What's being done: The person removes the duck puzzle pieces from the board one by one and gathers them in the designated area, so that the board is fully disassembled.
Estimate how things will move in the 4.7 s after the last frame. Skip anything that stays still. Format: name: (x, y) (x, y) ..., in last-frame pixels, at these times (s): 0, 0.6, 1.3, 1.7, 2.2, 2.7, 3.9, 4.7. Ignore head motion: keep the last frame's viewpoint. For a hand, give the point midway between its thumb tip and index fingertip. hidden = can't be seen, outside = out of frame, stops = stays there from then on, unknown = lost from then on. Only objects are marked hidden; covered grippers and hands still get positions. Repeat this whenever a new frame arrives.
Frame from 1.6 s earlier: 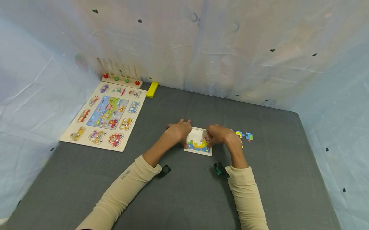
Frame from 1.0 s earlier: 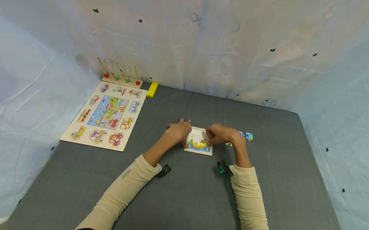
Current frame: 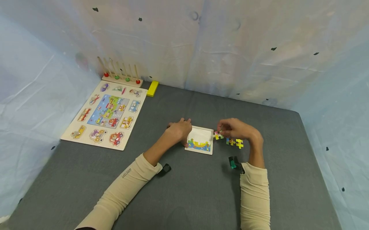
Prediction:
pink and white jigsaw piece: (219, 135) (250, 145) stops
blue and green corner jigsaw piece: (191, 144) (191, 144) (191, 144) (191, 144) (191, 144) (190, 144) (223, 145) (230, 153)
right hand: (218, 134) (251, 144) (252, 149) (250, 146) (213, 136) (190, 144) (223, 141) (231, 149)

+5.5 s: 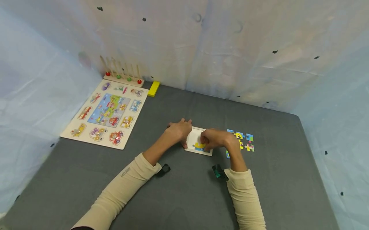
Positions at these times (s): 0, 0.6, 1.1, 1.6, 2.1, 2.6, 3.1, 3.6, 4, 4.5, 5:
yellow and blue edge jigsaw piece: (199, 147) (199, 146) (198, 147) (199, 146) (201, 147) (200, 147) (219, 144) (239, 151) (240, 154) stops
right hand: (202, 149) (202, 146) (201, 146) (200, 144) (201, 149) (202, 149) (218, 142) (243, 150) (242, 153) (239, 148) (215, 141)

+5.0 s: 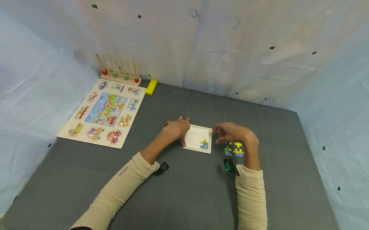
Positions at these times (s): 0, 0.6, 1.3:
right hand: (213, 139) (204, 145) (206, 143)

